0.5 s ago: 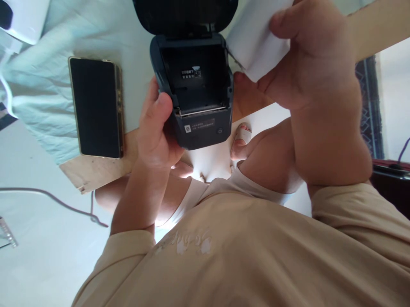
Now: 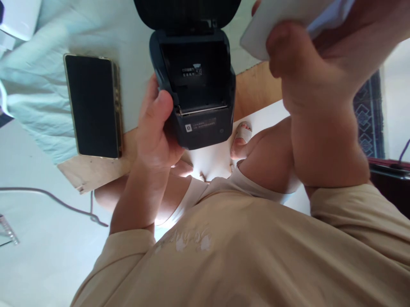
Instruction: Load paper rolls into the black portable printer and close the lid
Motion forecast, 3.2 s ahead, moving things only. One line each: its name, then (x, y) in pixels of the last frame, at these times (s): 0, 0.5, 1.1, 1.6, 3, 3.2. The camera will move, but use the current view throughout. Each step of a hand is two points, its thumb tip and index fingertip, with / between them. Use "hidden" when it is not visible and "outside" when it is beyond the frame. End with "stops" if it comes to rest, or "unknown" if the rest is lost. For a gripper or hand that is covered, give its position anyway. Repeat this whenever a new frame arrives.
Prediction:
black portable printer: (194, 88) (196, 92) (195, 91) (186, 87) (195, 89) (191, 80)
white paper roll: (234, 51) (207, 68) (199, 85) (186, 91) (200, 95) (197, 102)
left hand: (171, 81)/(179, 69) (171, 87)/(178, 67) (172, 90)/(181, 70) (184, 99)/(176, 78) (202, 119)/(180, 72) (197, 112)/(179, 80)

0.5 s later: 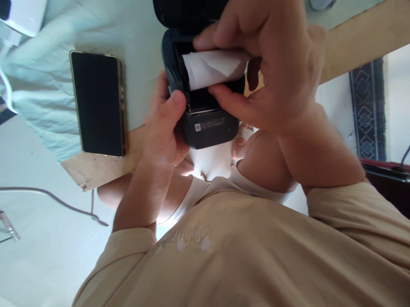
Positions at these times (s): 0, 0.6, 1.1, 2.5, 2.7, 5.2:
black portable printer: (204, 92) (203, 90) (194, 87) (203, 89) (199, 80) (197, 87)
white paper roll: (215, 68) (208, 85) (195, 91) (207, 95) (204, 102) (203, 132)
left hand: (179, 87)/(186, 66) (182, 90)/(189, 69) (192, 99)/(183, 78) (210, 119)/(187, 72) (205, 112)/(186, 79) (164, 88)/(165, 105)
right hand: (215, 81)/(200, 45) (236, 91)/(201, 83) (227, 119)/(200, 111) (248, 24)/outside unknown

